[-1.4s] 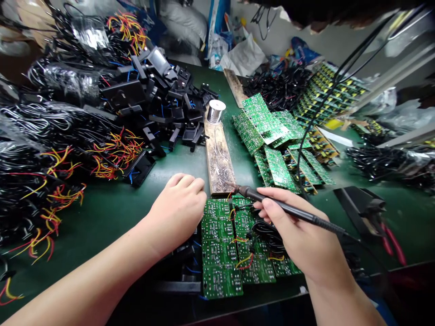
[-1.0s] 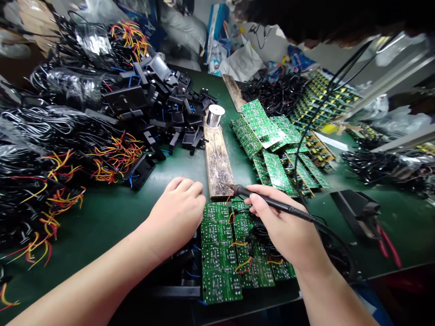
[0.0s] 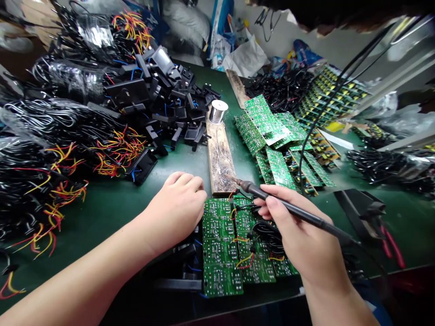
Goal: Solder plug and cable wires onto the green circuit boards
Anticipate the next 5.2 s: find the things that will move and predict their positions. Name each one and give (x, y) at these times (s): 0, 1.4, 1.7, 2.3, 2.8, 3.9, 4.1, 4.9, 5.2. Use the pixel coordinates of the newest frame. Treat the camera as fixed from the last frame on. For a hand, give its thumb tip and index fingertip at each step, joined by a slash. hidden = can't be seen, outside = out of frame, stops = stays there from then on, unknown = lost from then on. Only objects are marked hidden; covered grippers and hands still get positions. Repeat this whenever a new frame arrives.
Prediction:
black soldering iron: (289, 207) (315, 263) (315, 262) (319, 269) (325, 279) (315, 280) (313, 275) (296, 266) (291, 262)
left hand: (204, 202)/(199, 205) (190, 232)/(197, 232) (194, 234)/(195, 233) (195, 227)/(190, 229) (194, 227)/(192, 228) (203, 228)/(197, 231) (207, 226)/(199, 230) stops
right hand: (269, 200)/(262, 189) (297, 252)/(287, 234) (295, 251)/(286, 232) (296, 258)/(287, 240) (301, 267)/(292, 247) (287, 266)/(275, 252) (285, 262)/(274, 248) (269, 253)/(257, 243) (268, 253)/(255, 244)

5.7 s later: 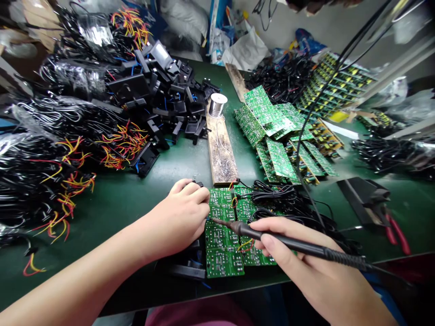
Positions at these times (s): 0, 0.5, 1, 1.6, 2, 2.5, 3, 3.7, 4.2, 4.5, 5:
black soldering iron: (287, 242) (310, 230) (306, 241) (313, 251) (304, 253) (291, 247) (283, 243) (280, 244) (299, 211) (278, 200) (276, 199)
left hand: (208, 216)/(202, 220) (209, 216)/(202, 220) (209, 216)/(202, 220) (209, 217)/(201, 219) (205, 214)/(198, 219) (207, 210)/(202, 213) stops
right hand: (261, 235)/(252, 227) (289, 220)/(279, 212) (288, 232)/(277, 222) (292, 240)/(280, 230) (282, 244)/(272, 231) (272, 238)/(262, 229) (262, 234)/(252, 228) (262, 236)/(252, 228) (272, 201)/(264, 190) (252, 188)/(246, 182) (252, 189)/(246, 182)

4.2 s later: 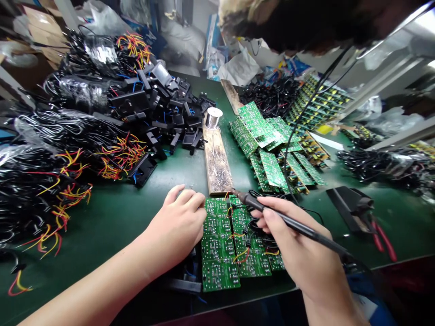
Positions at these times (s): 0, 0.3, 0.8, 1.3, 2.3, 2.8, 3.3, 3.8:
black soldering iron: (289, 221) (271, 210) (268, 209) (280, 216) (316, 288) (319, 291) (310, 297) (298, 288)
left hand: (204, 219)/(201, 221) (205, 220)/(201, 221) (205, 220)/(201, 221) (201, 225)/(200, 226) (182, 252)/(196, 245) (191, 246)/(188, 246) (200, 253)/(196, 255) (200, 251)/(197, 255)
right hand: (264, 211)/(258, 200) (246, 199)/(240, 192) (246, 199)/(240, 192) (259, 208)/(253, 195) (292, 279)/(285, 258) (297, 281)/(288, 261) (288, 281)/(274, 270) (275, 276)/(263, 269)

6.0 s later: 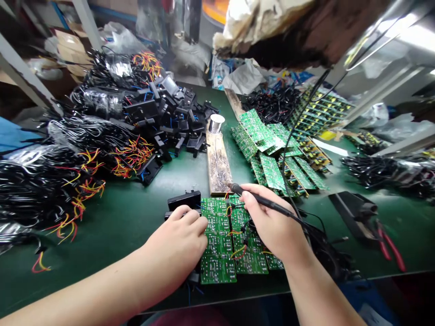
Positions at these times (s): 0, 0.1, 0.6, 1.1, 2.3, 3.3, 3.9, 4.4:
black soldering iron: (265, 201) (264, 200) (263, 198) (291, 239) (292, 285) (280, 280) (280, 281) (288, 286)
left hand: (204, 246)/(197, 247) (205, 246)/(197, 247) (204, 246)/(197, 247) (202, 245)/(196, 248) (202, 235)/(195, 241) stops
right hand: (245, 193)/(240, 187) (244, 191)/(238, 186) (242, 190)/(237, 184) (269, 233)/(263, 215) (275, 273)/(264, 257) (264, 270)/(252, 259) (263, 270)/(251, 260) (271, 275)/(259, 262)

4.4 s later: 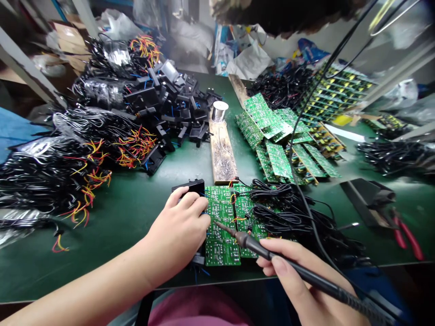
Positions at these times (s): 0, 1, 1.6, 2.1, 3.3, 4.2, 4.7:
black soldering iron: (292, 268) (328, 301) (336, 303) (337, 305) (313, 299) (304, 293) (325, 289)
black plug housing with blue wires: (197, 259) (197, 259) (193, 249) (195, 249) (186, 226) stops
left hand: (205, 222)/(201, 227) (202, 230)/(198, 231) (194, 267)/(208, 256) (199, 267)/(196, 268) (202, 257)/(204, 259) stops
right hand: (275, 258)/(262, 246) (310, 284)/(292, 263) (315, 288)/(296, 268) (317, 288)/(299, 271) (288, 282)/(274, 280) (278, 273)/(265, 277) (301, 270)/(286, 257)

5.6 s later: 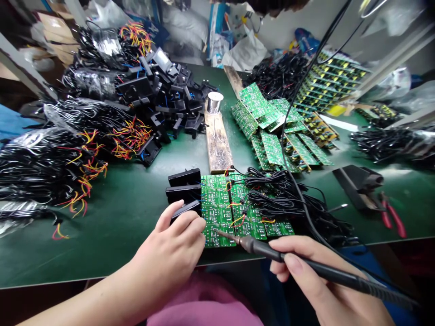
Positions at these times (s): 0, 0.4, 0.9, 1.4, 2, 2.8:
black soldering iron: (304, 264) (309, 264) (312, 267) (302, 264) (291, 262) (290, 262)
left hand: (199, 241)/(201, 243) (198, 239)/(201, 243) (198, 239)/(199, 241) (196, 237)/(199, 239) (200, 234)/(201, 238) (204, 233)/(200, 240)
right hand: (286, 252)/(274, 248) (288, 252)/(276, 245) (294, 254)/(279, 247) (280, 252)/(269, 244) (272, 254)/(260, 247) (271, 254)/(259, 247)

